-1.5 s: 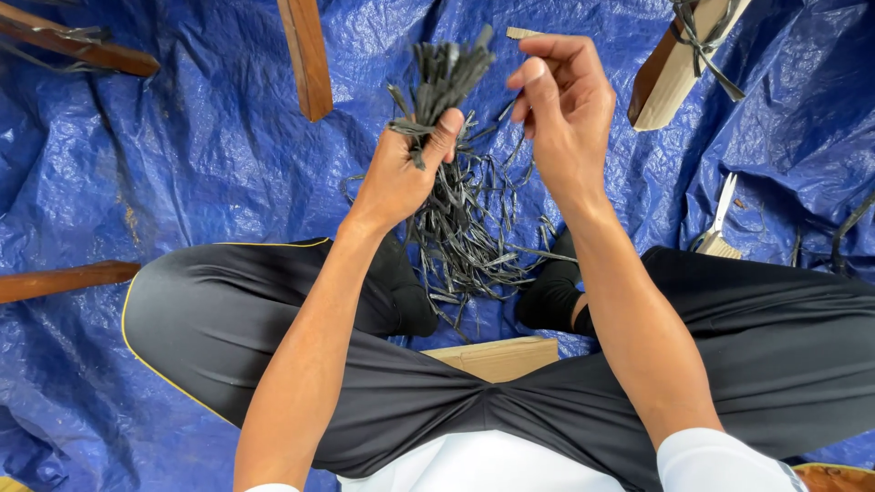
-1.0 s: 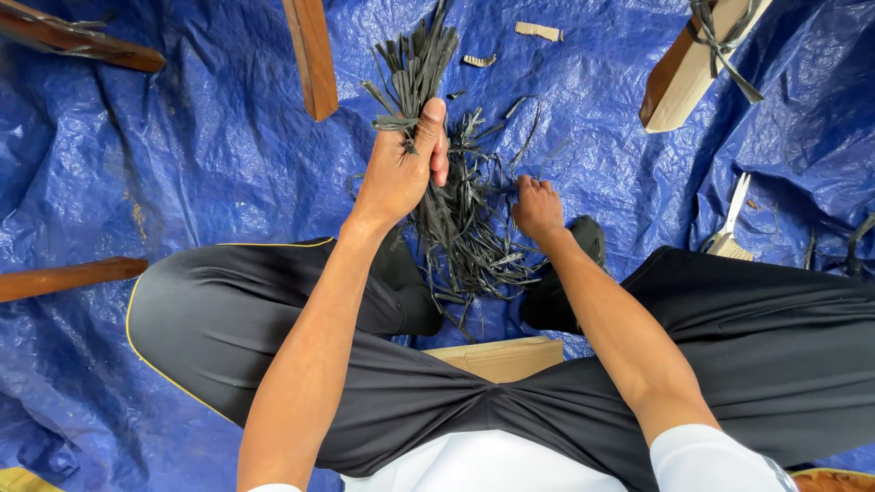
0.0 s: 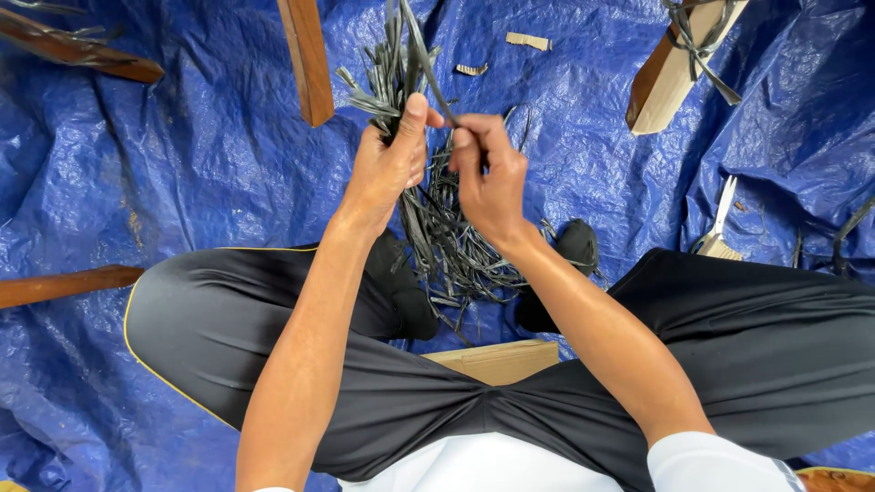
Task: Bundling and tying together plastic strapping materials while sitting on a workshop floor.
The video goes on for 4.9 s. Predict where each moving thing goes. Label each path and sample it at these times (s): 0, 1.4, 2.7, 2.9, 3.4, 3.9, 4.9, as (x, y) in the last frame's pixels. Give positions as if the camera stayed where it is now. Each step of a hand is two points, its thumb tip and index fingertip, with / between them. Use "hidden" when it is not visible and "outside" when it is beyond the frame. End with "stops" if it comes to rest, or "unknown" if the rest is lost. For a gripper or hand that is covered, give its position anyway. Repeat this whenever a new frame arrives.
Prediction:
bundle of dark grey plastic straps: (405, 137) (315, 127) (334, 134) (331, 134) (332, 133) (334, 130) (365, 131)
single grey plastic strap: hidden (450, 324) (450, 324) (450, 324) (445, 317) (433, 250) hidden
left hand: (413, 99)/(432, 135) (294, 69)/(325, 122) (322, 79)/(344, 132) (321, 79)/(343, 133) (322, 80)/(346, 132) (329, 78)/(350, 133) (380, 97)/(397, 138)
right hand: (460, 131)/(460, 125) (446, 253)/(462, 270) (451, 302)/(440, 300) (441, 285)/(439, 278) (452, 312)/(441, 311) (428, 247)/(420, 239) (392, 193)/(408, 178)

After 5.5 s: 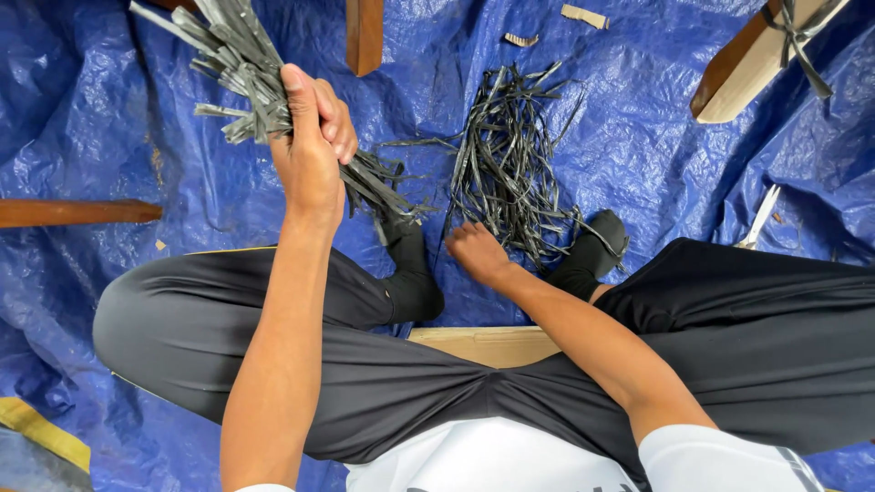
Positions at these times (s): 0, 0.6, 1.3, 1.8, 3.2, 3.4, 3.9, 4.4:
bundle of dark grey plastic straps: (304, 120) (419, 128) (414, 51) (452, 92) (542, 42) (571, 42) (481, 46) (457, 62)
single grey plastic strap: (446, 230) (493, 82) hidden hidden hidden hidden hidden hidden
single grey plastic strap: hidden hidden hidden hidden (561, 60) (582, 60) hidden hidden
left hand: (288, 71)/(319, 119) (437, 70)/(453, 109) outside/(433, 59) outside outside outside outside outside
right hand: (455, 250)/(455, 247) (504, 121)/(501, 122) (481, 177)/(482, 173) (512, 199)/(521, 193) (581, 159)/(583, 149) (587, 150)/(595, 142) (591, 152)/(597, 146) (576, 168)/(586, 161)

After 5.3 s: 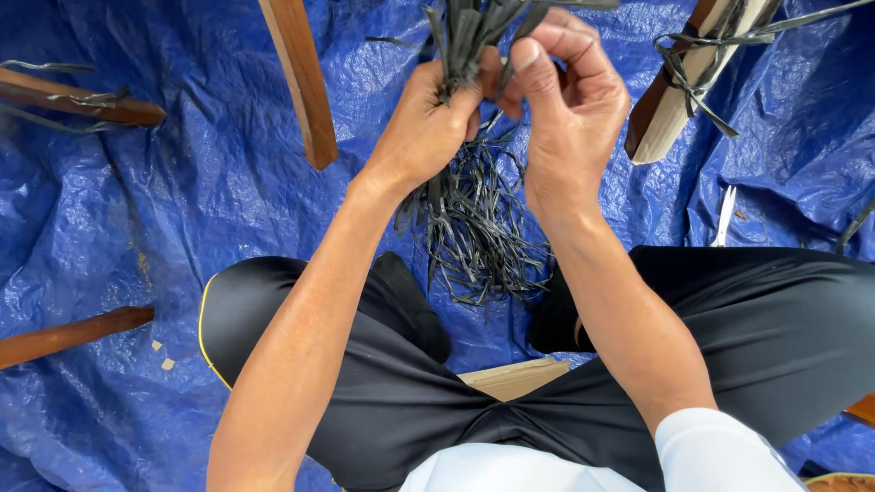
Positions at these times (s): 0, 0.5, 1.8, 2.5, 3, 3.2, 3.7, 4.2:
bundle of dark grey plastic straps: (458, 89) (452, 79) (404, 83) (472, 96) (413, 89) (402, 91) stops
single grey plastic strap: (520, 44) (486, 135) hidden hidden hidden hidden hidden hidden
left hand: (489, 65)/(495, 91) (497, 47)/(500, 98) (423, 11)/(437, 63) (507, 83)/(488, 145) (465, 53)/(453, 89) (449, 41)/(443, 89) stops
right hand: (527, 51)/(526, 44) (522, 69)/(470, 51) (492, 132)/(491, 144) (595, 35)/(564, 46) (498, 167)/(495, 168) (511, 207)/(514, 207) (506, 197)/(507, 194) (515, 195)/(515, 194)

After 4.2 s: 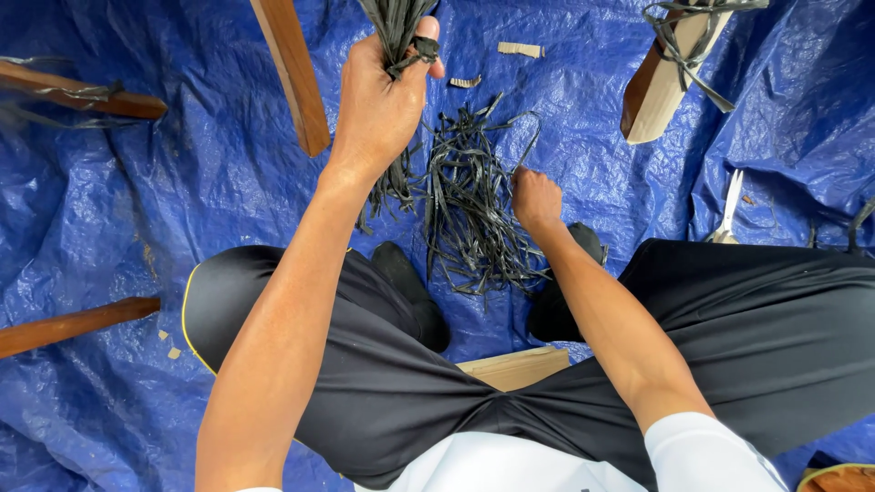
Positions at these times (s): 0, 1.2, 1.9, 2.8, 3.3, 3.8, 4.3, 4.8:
bundle of dark grey plastic straps: (396, 79) (387, 85) (389, 112) (394, 112) (409, 79) (479, 115) (481, 116) (409, 91)
single grey plastic strap: hidden hidden hidden (497, 163) (523, 99) (557, 92) (562, 85) hidden
left hand: (437, 27)/(433, 79) outside/(394, 26) outside/(363, 64) (400, 8)/(426, 31) (455, 39)/(468, 53) (531, 161)/(519, 144) (524, 163)/(521, 134) (437, 52)/(458, 79)
right hand: (518, 183)/(518, 182) (459, 117)/(462, 114) (507, 196)/(504, 191) (511, 148)/(515, 138) (507, 91)/(498, 84) (542, 71)/(545, 75) (553, 69)/(553, 63) (494, 170)/(492, 170)

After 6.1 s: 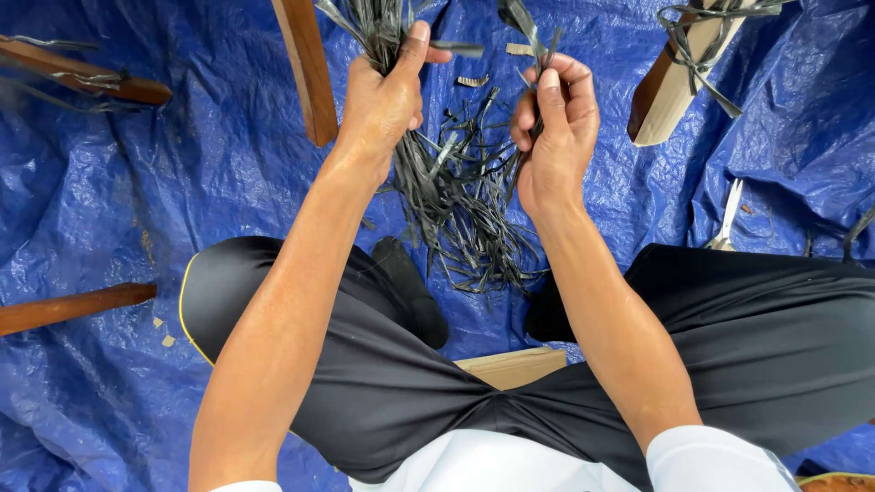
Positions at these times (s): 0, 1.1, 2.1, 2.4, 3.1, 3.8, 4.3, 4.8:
bundle of dark grey plastic straps: (401, 102) (404, 95) (348, 65) (380, 87) (444, 84) (391, 85) (373, 100) (428, 116)
single grey plastic strap: (536, 75) (449, 96) hidden hidden hidden hidden hidden hidden
single grey plastic strap: hidden hidden (521, 118) (546, 86) (508, 105) hidden hidden hidden
single grey plastic strap: hidden hidden hidden hidden hidden (472, 208) (482, 76) (466, 112)
left hand: (421, 29)/(443, 63) (424, 13)/(434, 58) outside/(317, 19) (394, 3)/(397, 55) (485, 70)/(464, 116) (414, 37)/(415, 90) (391, 26)/(401, 68) (464, 67)/(473, 87)
right hand: (552, 72)/(547, 67) (464, 126)/(467, 123) (545, 90)/(538, 96) (560, 58)/(552, 69) (541, 58)/(535, 59) (471, 212)/(474, 208) (515, 99)/(513, 89) (485, 118)/(481, 107)

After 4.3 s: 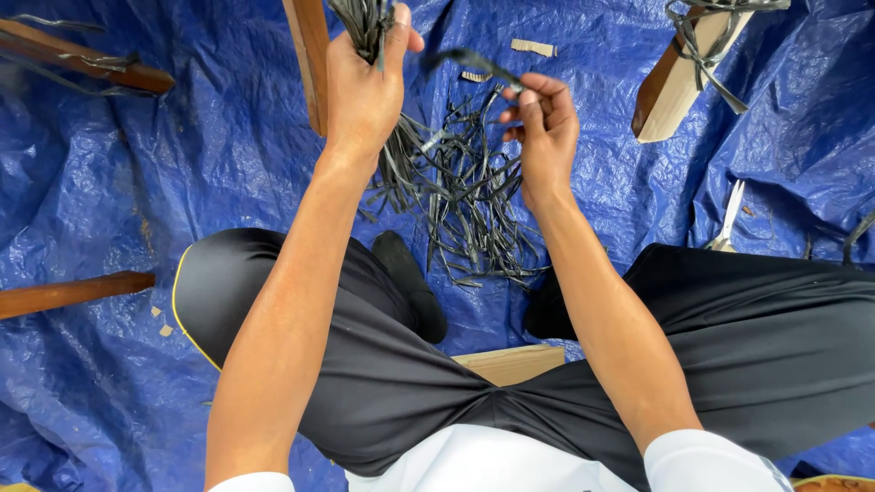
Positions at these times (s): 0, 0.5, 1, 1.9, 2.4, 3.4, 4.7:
bundle of dark grey plastic straps: (383, 89) (438, 106) (421, 94) (371, 95) (367, 99) (410, 106) (363, 88)
single grey plastic strap: (492, 68) (476, 104) (455, 105) hidden hidden hidden hidden
single grey plastic strap: hidden hidden hidden hidden (501, 200) (508, 73) hidden
left hand: (404, 13)/(412, 57) (477, 56)/(484, 78) (435, 31)/(440, 86) (339, 2)/(350, 63) (346, 10)/(356, 68) (461, 57)/(433, 42) (338, 24)/(367, 59)
right hand: (524, 93)/(523, 83) (495, 111)/(492, 99) (463, 122)/(460, 121) (453, 198)/(464, 191) (495, 216)/(504, 214) (497, 98)/(477, 103) (462, 146)/(466, 169)

